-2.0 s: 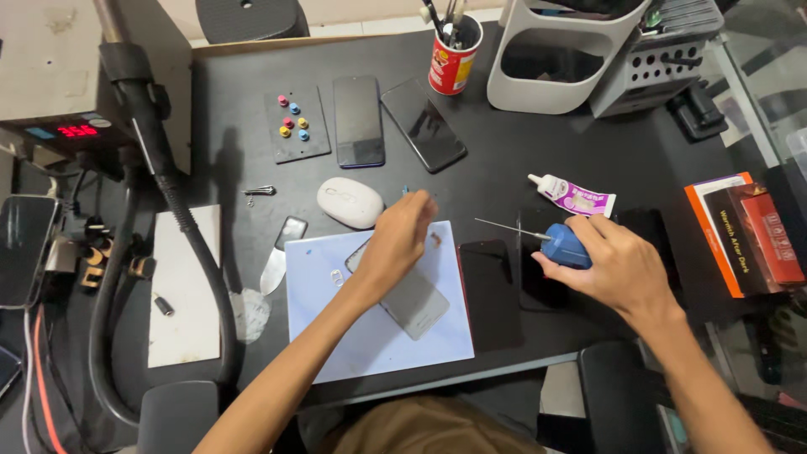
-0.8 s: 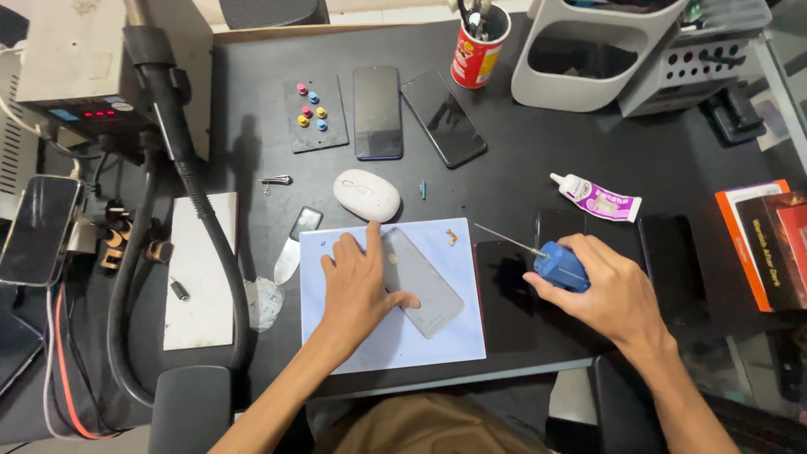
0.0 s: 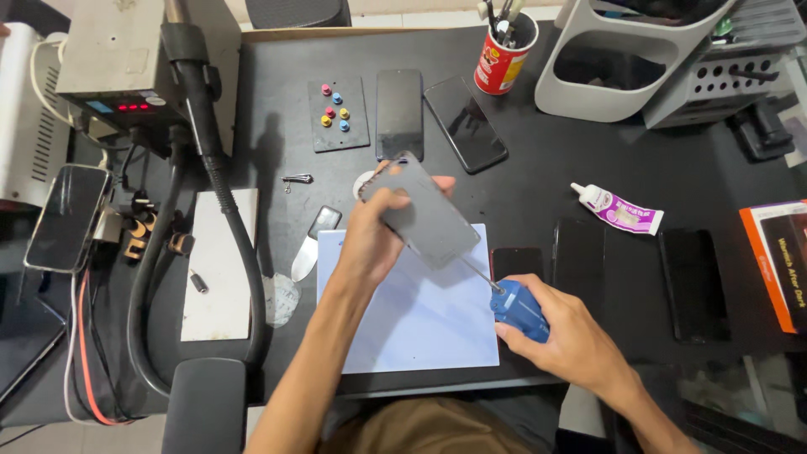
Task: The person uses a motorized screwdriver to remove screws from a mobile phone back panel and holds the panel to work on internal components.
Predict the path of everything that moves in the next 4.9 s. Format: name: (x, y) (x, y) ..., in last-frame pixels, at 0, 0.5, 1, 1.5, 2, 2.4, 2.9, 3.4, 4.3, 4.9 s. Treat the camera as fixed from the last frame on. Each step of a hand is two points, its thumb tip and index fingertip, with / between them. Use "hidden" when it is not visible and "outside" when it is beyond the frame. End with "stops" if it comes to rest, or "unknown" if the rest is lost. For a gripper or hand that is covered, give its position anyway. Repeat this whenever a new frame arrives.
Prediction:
blue motorized screwdriver: (518, 310) (494, 323) (484, 334) (485, 327) (483, 331) (482, 327) (479, 332) stops
gray phone back panel: (419, 211) (412, 238) (402, 245) (412, 245) (413, 248) (417, 250) (413, 250) (412, 251) (428, 257) (415, 255)
left hand: (400, 200)/(407, 167) (334, 210)/(392, 197) (324, 221)/(378, 203) (344, 225)/(393, 199) (350, 231)/(394, 209) (356, 228)/(400, 208) (355, 231)/(398, 212) (355, 233)/(397, 216) (377, 238)/(418, 223) (358, 233)/(398, 217)
right hand: (497, 326)/(503, 287) (482, 339)/(494, 302) (476, 349)/(485, 315) (473, 341)/(482, 308) (471, 348)/(478, 315) (469, 343)/(478, 311) (465, 351)/(474, 319) (465, 352)/(475, 327) stops

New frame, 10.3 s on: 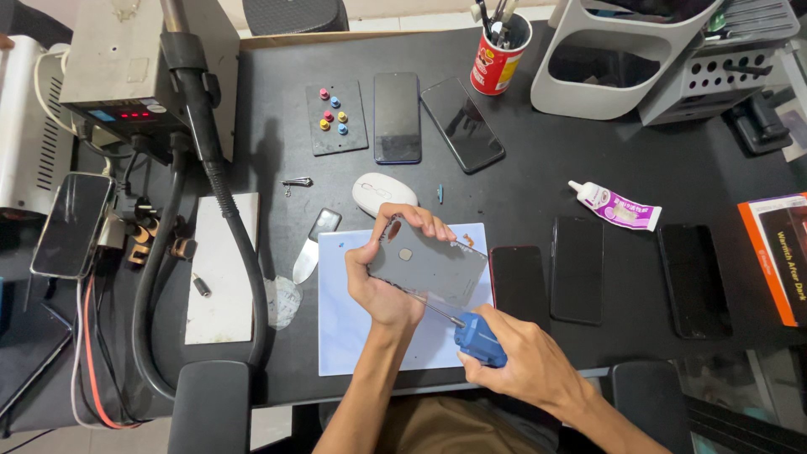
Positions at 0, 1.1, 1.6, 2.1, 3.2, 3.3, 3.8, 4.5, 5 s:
blue motorized screwdriver: (479, 339) (499, 322) (492, 324) (497, 321) (515, 307) (515, 309) (514, 311) (512, 314) (510, 317)
gray phone back panel: (426, 264) (416, 261) (414, 258) (428, 258) (411, 223) (412, 222) (416, 219) (415, 217) (411, 215)
left hand: (371, 243)/(412, 230) (351, 239)/(390, 223) (352, 239)/(391, 223) (400, 230)/(419, 205) (413, 259)/(401, 211) (414, 258)/(401, 213) (414, 255)/(403, 210) (412, 252)/(397, 208) (411, 251)/(396, 203)
right hand: (467, 357)/(475, 331) (480, 338)/(490, 307) (475, 340)/(485, 310) (480, 338)/(485, 306) (491, 326)/(510, 285) (491, 328)/(509, 288) (491, 329)/(509, 292) (498, 329)/(508, 299) (495, 332)/(506, 302)

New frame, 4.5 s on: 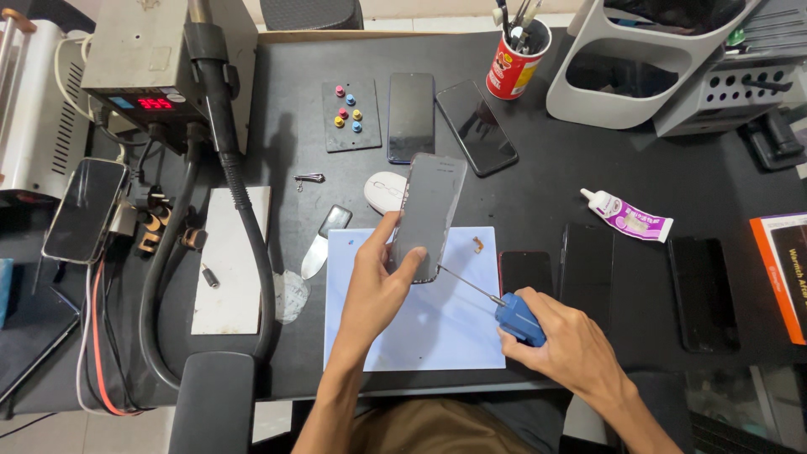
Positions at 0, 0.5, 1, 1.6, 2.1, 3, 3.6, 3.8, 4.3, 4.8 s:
gray phone back panel: (427, 218) (424, 215) (419, 213) (401, 209) (404, 206) (395, 205) stops
left hand: (424, 253)/(410, 208) (423, 251)/(409, 203) (419, 248)/(410, 202) (413, 239)/(401, 200) stops

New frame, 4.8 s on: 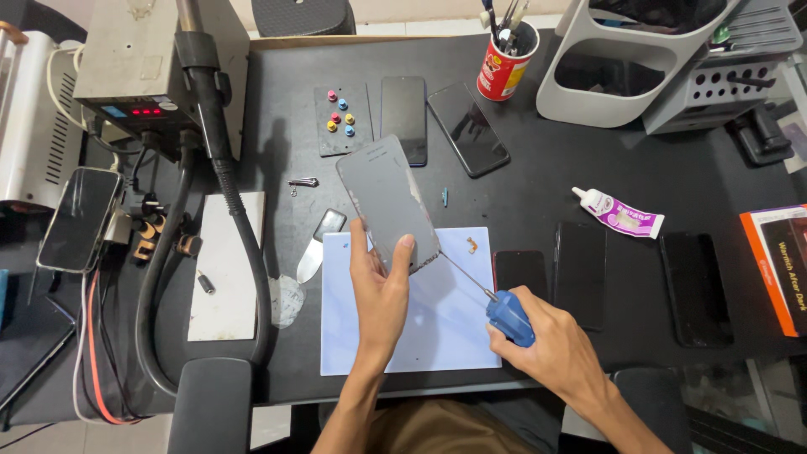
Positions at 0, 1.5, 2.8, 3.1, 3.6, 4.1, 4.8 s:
blue motorized screwdriver: (509, 318) (509, 319) (512, 327) (510, 328) (521, 319) (516, 315) (525, 329)
gray phone back panel: (387, 206) (404, 200) (443, 218) (440, 217) (380, 212) (382, 225) (457, 244)
left hand: (409, 237)/(392, 211) (412, 236)/(401, 205) (432, 248)/(431, 223) (431, 248)/(433, 222) (406, 235)/(393, 205) (410, 244)/(396, 217) (451, 273)/(445, 256)
right hand: (491, 329)/(504, 305) (489, 333)/(503, 309) (497, 345)/(507, 314) (496, 345)/(506, 315) (500, 331)/(516, 301) (499, 326)/(513, 300) (507, 344)/(495, 312)

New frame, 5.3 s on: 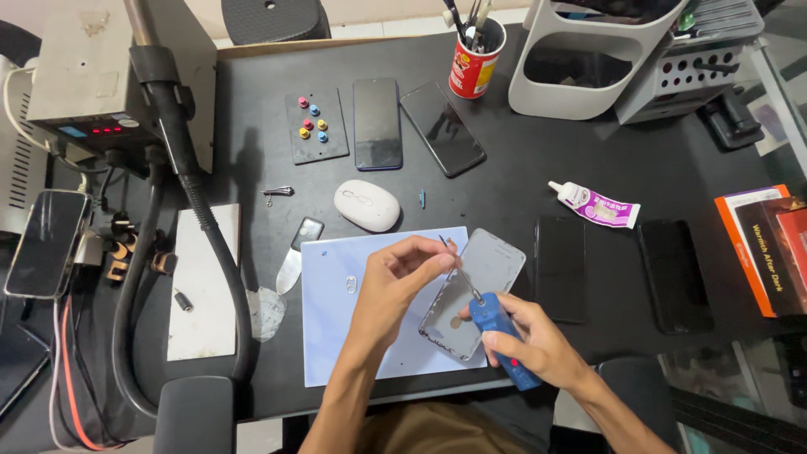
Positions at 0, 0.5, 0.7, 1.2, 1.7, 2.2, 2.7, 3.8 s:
blue motorized screwdriver: (497, 330) (484, 335) (479, 334) (506, 327) (559, 293) (570, 315) (604, 280) (531, 287)
gray phone back panel: (473, 294) (463, 306) (461, 306) (495, 291) (548, 249) (563, 267) (606, 234) (502, 251)
left hand: (446, 261)/(452, 255) (427, 259)/(430, 259) (411, 255)/(416, 254) (426, 274)/(429, 273) (483, 260)/(462, 253) (479, 325)/(460, 317) (430, 267)/(419, 263) (478, 268)/(492, 252)
right hand: (487, 336)/(466, 318) (471, 344)/(458, 326) (462, 347)/(456, 324) (488, 350)/(493, 311) (540, 322)/(543, 276) (561, 341)/(560, 287) (582, 301)/(602, 259) (518, 320)/(510, 276)

